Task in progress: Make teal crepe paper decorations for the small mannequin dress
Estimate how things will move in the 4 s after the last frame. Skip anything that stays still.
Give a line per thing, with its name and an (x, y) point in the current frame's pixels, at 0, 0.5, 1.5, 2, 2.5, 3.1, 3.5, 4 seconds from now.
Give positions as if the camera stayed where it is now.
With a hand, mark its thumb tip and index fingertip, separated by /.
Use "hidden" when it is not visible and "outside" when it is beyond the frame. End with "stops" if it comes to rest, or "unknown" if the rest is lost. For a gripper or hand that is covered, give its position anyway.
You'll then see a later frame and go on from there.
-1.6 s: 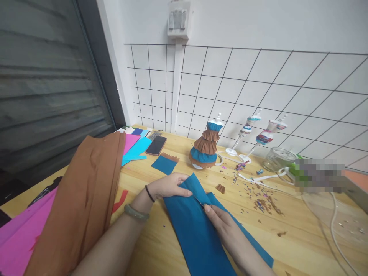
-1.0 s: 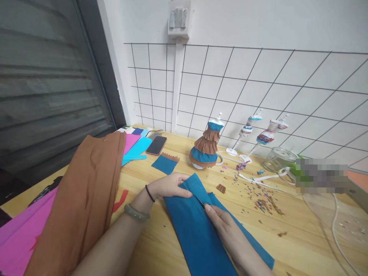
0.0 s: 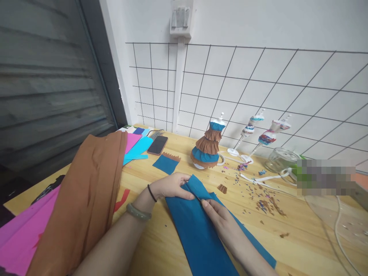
yellow-green thread snips: (201, 201) (204, 205) (201, 201) (199, 200) (196, 198) (196, 198) stops
left hand: (197, 200)/(203, 191) (197, 189)/(202, 187) (196, 198)/(199, 190) (196, 198)/(201, 190) stops
right hand: (202, 200)/(201, 214) (203, 200)/(201, 215) (202, 200)/(199, 214) (201, 198)/(200, 212) (199, 196)/(196, 207) (198, 195)/(199, 209) (198, 194)/(195, 205) (197, 193)/(195, 204)

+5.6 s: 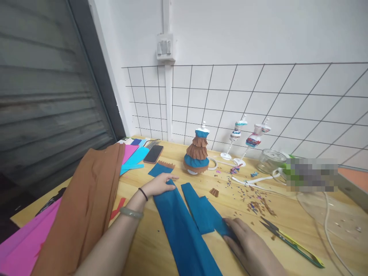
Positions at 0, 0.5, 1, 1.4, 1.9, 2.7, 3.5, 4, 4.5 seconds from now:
wide teal crepe paper sheet: (183, 234) (135, 238) (99, 230) (109, 236) (101, 213) stops
narrow teal crepe paper strip: (214, 215) (213, 224) (211, 225) (231, 218) (238, 222) (241, 250) (248, 259) (245, 222) (243, 205)
left hand: (177, 188)/(181, 179) (129, 160)/(137, 156) (125, 125)/(127, 115) (134, 191)/(132, 175) (147, 179)/(156, 169) (211, 188)/(218, 188) (198, 176)/(203, 173) (165, 172)/(169, 167) (171, 176)/(171, 172)
right hand: (226, 235)/(222, 223) (230, 236)/(224, 232) (230, 233)/(224, 229) (243, 217)/(242, 220) (238, 222)/(242, 234) outside/(232, 263) outside/(225, 262) (284, 234)/(289, 241) (310, 211)/(321, 233)

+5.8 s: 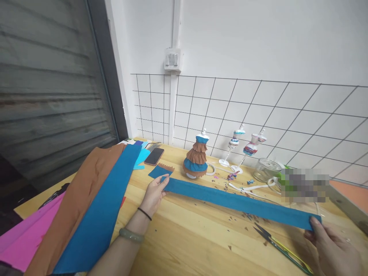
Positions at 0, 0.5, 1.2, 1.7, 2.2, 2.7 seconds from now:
narrow teal crepe paper strip: (231, 201) (233, 202) (228, 199) (204, 194) (186, 208) (183, 209)
left hand: (171, 178)/(170, 175) (170, 178)/(170, 179) (166, 175)/(167, 174) (148, 167)/(146, 167) (133, 164)/(131, 162) (173, 187)/(171, 172)
right hand: (309, 221)/(305, 226) (314, 221)/(309, 229) (311, 221)/(306, 226) (275, 216)/(281, 227) (245, 232)/(250, 240) (234, 228)/(239, 238)

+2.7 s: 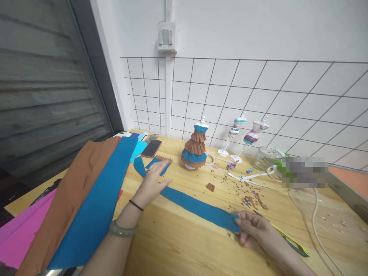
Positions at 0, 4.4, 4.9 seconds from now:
brown crepe paper sheet: (68, 198) (123, 181) (134, 188)
left hand: (170, 179)/(169, 164) (116, 148)/(108, 140) unknown
right hand: (233, 217)/(238, 225) (216, 232)/(221, 248) (217, 232)/(221, 250)

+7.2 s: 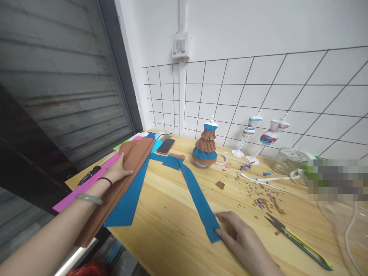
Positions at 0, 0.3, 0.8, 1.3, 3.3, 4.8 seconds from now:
narrow teal crepe paper strip: (193, 187) (193, 187) (193, 187) (192, 182) (194, 176) (193, 176)
brown crepe paper sheet: hidden (116, 186) (116, 183) (108, 181) stops
right hand: (219, 229)/(214, 218) (219, 228)/(215, 220) (220, 237)/(213, 222) (222, 233)/(221, 245) (217, 226)/(211, 224) (216, 225)/(213, 227)

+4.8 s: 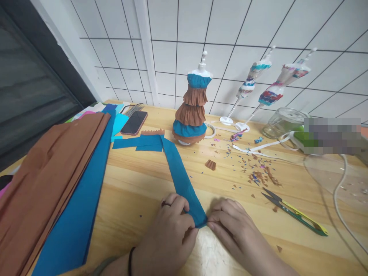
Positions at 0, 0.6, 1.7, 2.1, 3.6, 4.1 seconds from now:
left hand: (192, 227)/(191, 237) (190, 228)/(190, 236) (193, 232)/(191, 228) (193, 233)/(191, 228) (201, 236)/(202, 229) (201, 227)/(199, 229)
right hand: (211, 224)/(208, 226) (211, 223)/(212, 228) (212, 240)/(202, 234) (215, 233)/(207, 235) (218, 234)/(210, 231) (213, 225)/(208, 221)

